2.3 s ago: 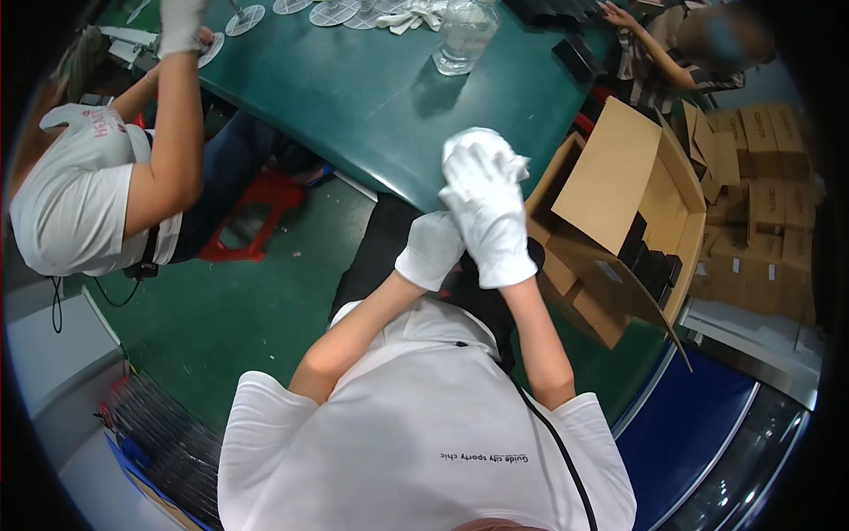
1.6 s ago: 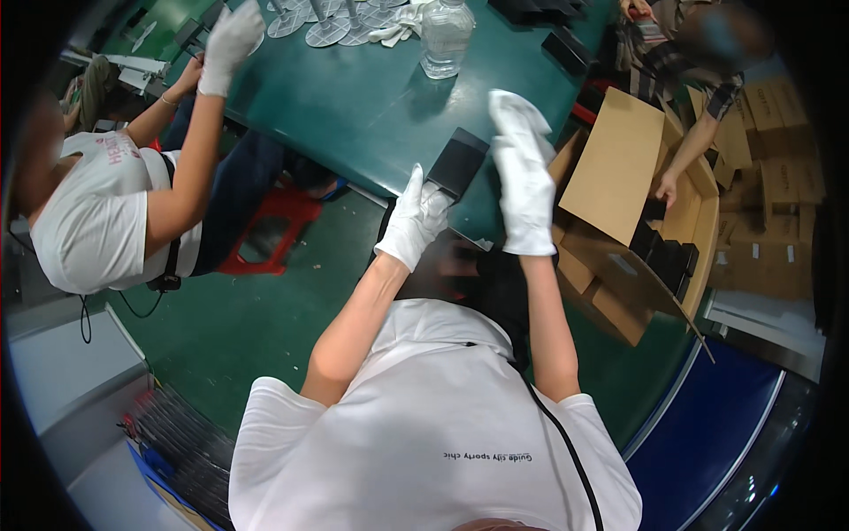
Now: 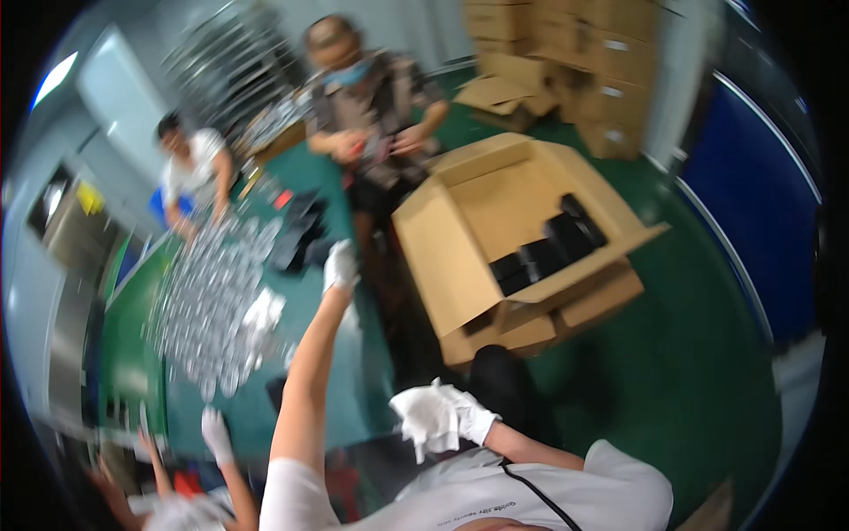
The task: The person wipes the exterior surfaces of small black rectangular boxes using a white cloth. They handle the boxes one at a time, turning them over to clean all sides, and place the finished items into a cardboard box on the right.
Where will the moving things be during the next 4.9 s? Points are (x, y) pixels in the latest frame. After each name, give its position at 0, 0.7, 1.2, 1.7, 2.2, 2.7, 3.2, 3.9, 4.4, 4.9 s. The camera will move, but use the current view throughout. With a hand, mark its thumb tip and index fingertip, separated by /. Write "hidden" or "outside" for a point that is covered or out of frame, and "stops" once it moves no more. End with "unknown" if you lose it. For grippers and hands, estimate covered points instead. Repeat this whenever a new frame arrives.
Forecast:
white wiping cloth: (424, 417) (421, 365) (348, 394) (394, 372) (403, 448) (384, 373) (347, 442) (384, 431) (427, 433) (403, 303)
small black rectangular box: (320, 252) (338, 374) (335, 393) (330, 418) (310, 412) (319, 430) (345, 411) (251, 424) stops
small black rectangular box: hidden hidden hidden hidden hidden hidden (313, 273) (313, 273) (311, 266) (350, 331)
left hand: (345, 245)/(347, 250) (318, 382)/(314, 379) (334, 422)/(351, 406) (339, 424)/(350, 411) (335, 422)/(344, 414) (381, 428)/(382, 424) (395, 447)/(381, 436) (318, 416)/(322, 408) (310, 265)/(327, 259) (357, 344)/(356, 333)
right hand: (435, 385)/(417, 398) (428, 360)/(414, 349) (350, 432)/(337, 414) (399, 383)/(390, 373) (405, 428)/(394, 423) (385, 388)/(378, 362) (357, 472)/(339, 457) (404, 410)/(388, 414) (431, 403)/(415, 410) (410, 328)/(400, 306)

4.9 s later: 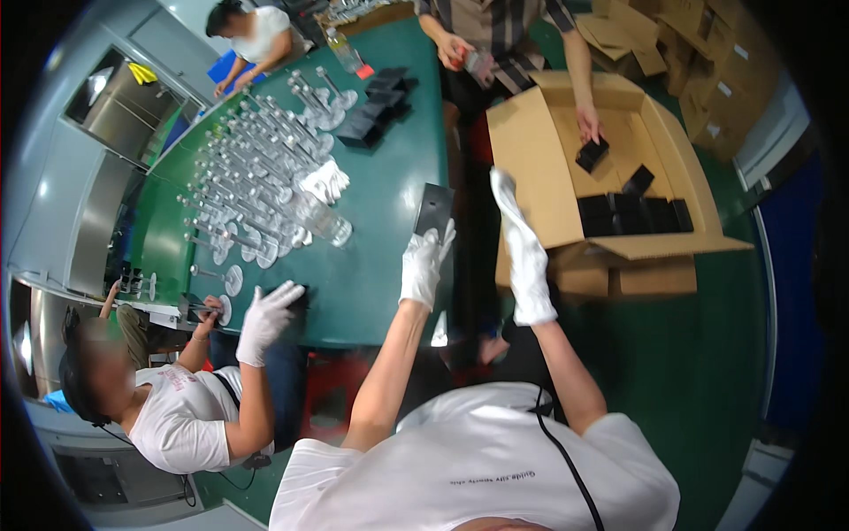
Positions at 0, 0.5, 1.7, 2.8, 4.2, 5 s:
white wiping cloth: (505, 202) (426, 276) (424, 269) (386, 321) (489, 334) (428, 214)
small black rectangular box: (434, 212) (426, 249) (429, 313) (408, 284) (310, 274) hidden
small black rectangular box: (357, 131) (357, 131) (357, 131) (357, 131) (368, 129) (413, 290)
left hand: (435, 229)/(436, 217) (396, 283)/(421, 266) (443, 336)/(445, 325) (398, 338)/(403, 316) (370, 128)/(382, 136) (395, 313)/(415, 307)
right hand: (505, 231)/(500, 204) (432, 323)/(414, 299) (434, 303)/(415, 272) (397, 361)/(379, 338) (518, 299)/(487, 302) (438, 253)/(431, 235)

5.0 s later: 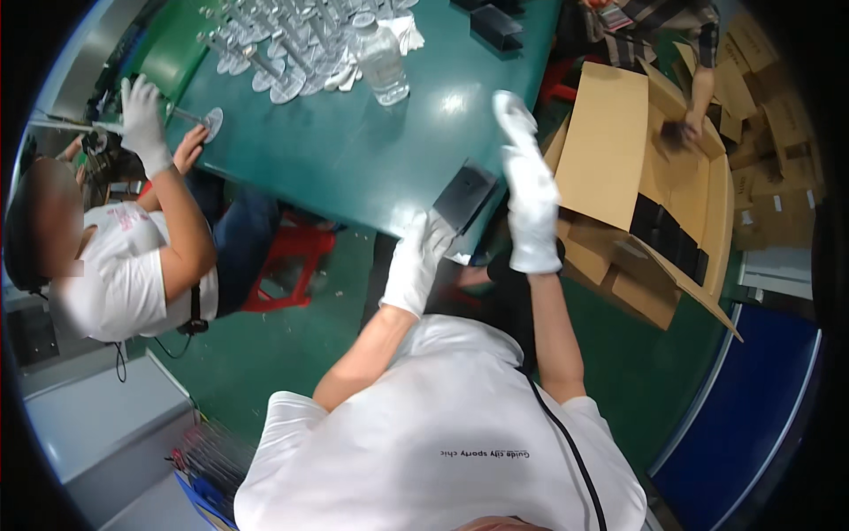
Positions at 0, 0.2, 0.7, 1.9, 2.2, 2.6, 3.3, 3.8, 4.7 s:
white wiping cloth: (513, 122) (468, 172) (506, 275) (461, 298) (522, 191) (384, 262) (477, 266) (514, 274) (457, 152)
small black rectangular box: (464, 196) (455, 199) (429, 208) (449, 226) (452, 254) (406, 199) (301, 122) (301, 122) hidden
left hand: (416, 211)/(436, 211) (409, 195)/(445, 188) (442, 224)/(455, 206) (457, 260)/(469, 248) (472, 269)/(476, 259) (435, 256)/(429, 226) (388, 169)/(389, 157) (500, 27)/(516, 38) (457, 234)/(464, 209)
right hand: (505, 169)/(505, 145) (431, 197)/(434, 166) (542, 256)/(523, 249) (493, 290)/(473, 276) (494, 244)/(496, 225) (388, 308)/(371, 285) (508, 264)/(488, 254) (556, 259)/(531, 241) (438, 186)/(437, 150)

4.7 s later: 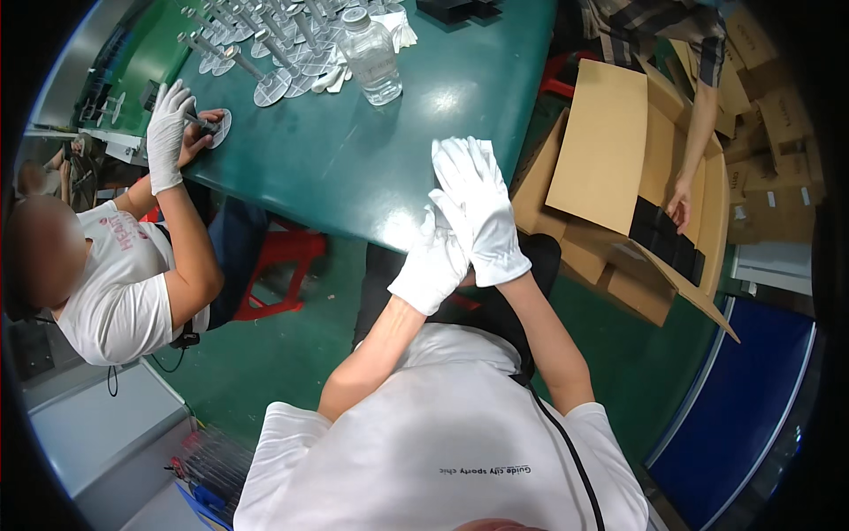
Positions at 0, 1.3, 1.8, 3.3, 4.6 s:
white wiping cloth: (462, 159) (475, 229) (565, 174) (473, 288) (433, 212)
small black rectangular box: hidden hidden (468, 234) (290, 139) hidden
small black rectangular box: (444, 9) hidden hidden (430, 4) (442, 184)
left hand: (457, 242)/(465, 216) (457, 274)/(460, 267) (437, 226)/(454, 221) (437, 6)/(451, 12) (411, 216)/(446, 207)
right hand: (440, 195)/(440, 156) (440, 280)/(440, 258) (561, 225)/(556, 203) (513, 254)/(479, 254) (417, 269)/(412, 235)

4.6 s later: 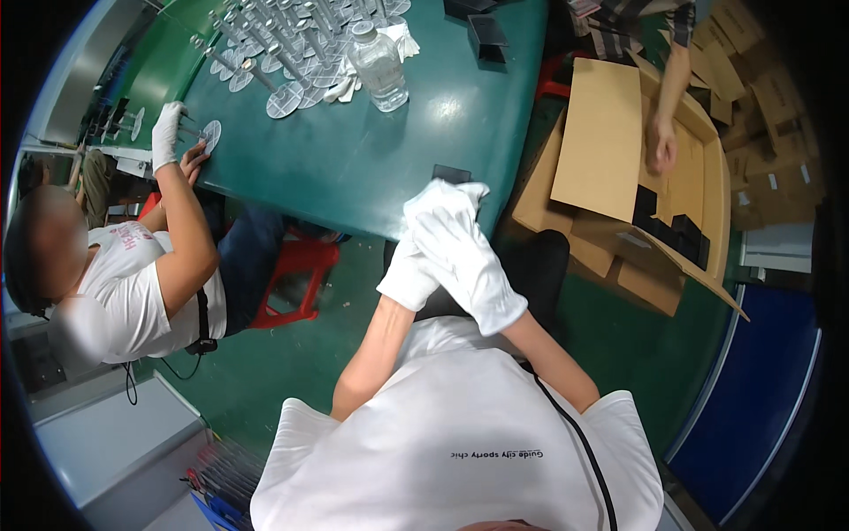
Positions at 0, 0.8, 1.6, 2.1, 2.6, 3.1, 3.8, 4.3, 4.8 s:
white wiping cloth: (444, 206) (515, 205) (522, 215) (441, 250) (478, 262) (498, 279) (548, 212) (469, 180) (538, 243)
small black rectangular box: (451, 178) (489, 241) (464, 215) (474, 215) (330, 152) (333, 151) hidden hidden hidden
small black rectangular box: (487, 38) (487, 38) (487, 38) (487, 38) (487, 38) (487, 38) (493, 178) (499, 196) (506, 216)
left hand: (423, 213)/(456, 203) (475, 269)/(486, 250) (460, 253)/(460, 248) (457, 262)/(455, 260) (360, 191)/(336, 178) (486, 56)/(498, 66) (447, 189)/(457, 180) (435, 211)/(459, 199) (477, 246)/(472, 249)
right hand: (431, 261)/(425, 228) (523, 223)/(509, 203) (545, 242)/(542, 219) (426, 290)/(414, 271) (499, 258)/(482, 244) (537, 260)/(508, 253) (570, 212)/(547, 199) (446, 235)/(443, 200) (574, 228)/(542, 221)

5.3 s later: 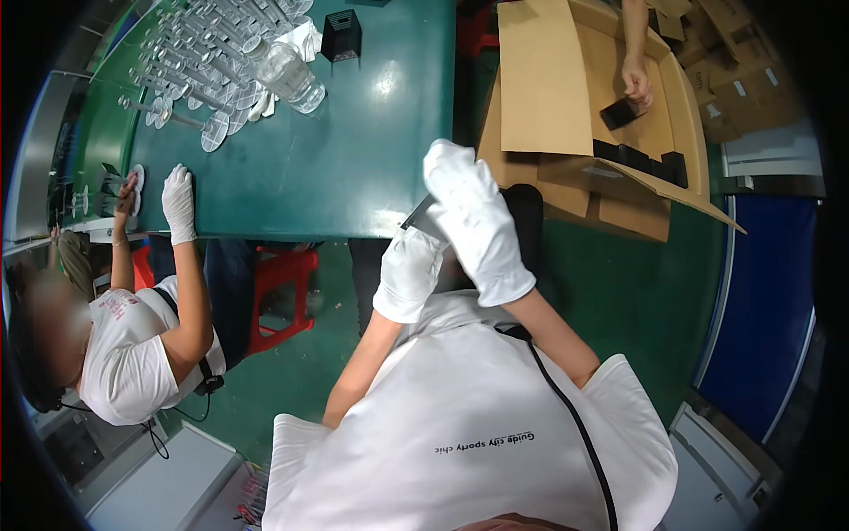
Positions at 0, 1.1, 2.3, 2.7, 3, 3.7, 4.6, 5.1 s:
white wiping cloth: (452, 170) (405, 203) (464, 242) (524, 107) (429, 121) (509, 110) (465, 141) (418, 182)
small black rectangular box: (424, 216) hidden (244, 153) (244, 153) hidden hidden hidden hidden
small black rectangular box: (341, 36) (341, 36) (347, 26) (421, 121) (423, 131) (430, 157) (456, 186) hidden
left hand: (436, 249)/(442, 232) (412, 232)/(408, 214) (362, 34)/(349, 36) (379, 132)/(392, 124) (376, 156)/(398, 140) (392, 166)/(417, 161) (429, 222)/(454, 202) (430, 225)/(431, 203)
right hand: (448, 207)/(441, 176) (375, 261)/(366, 232) (489, 230)/(469, 223) (526, 128)/(517, 97) (394, 146)/(393, 118) (489, 153)/(491, 120) (501, 149)/(468, 135) (399, 235)/(389, 205)

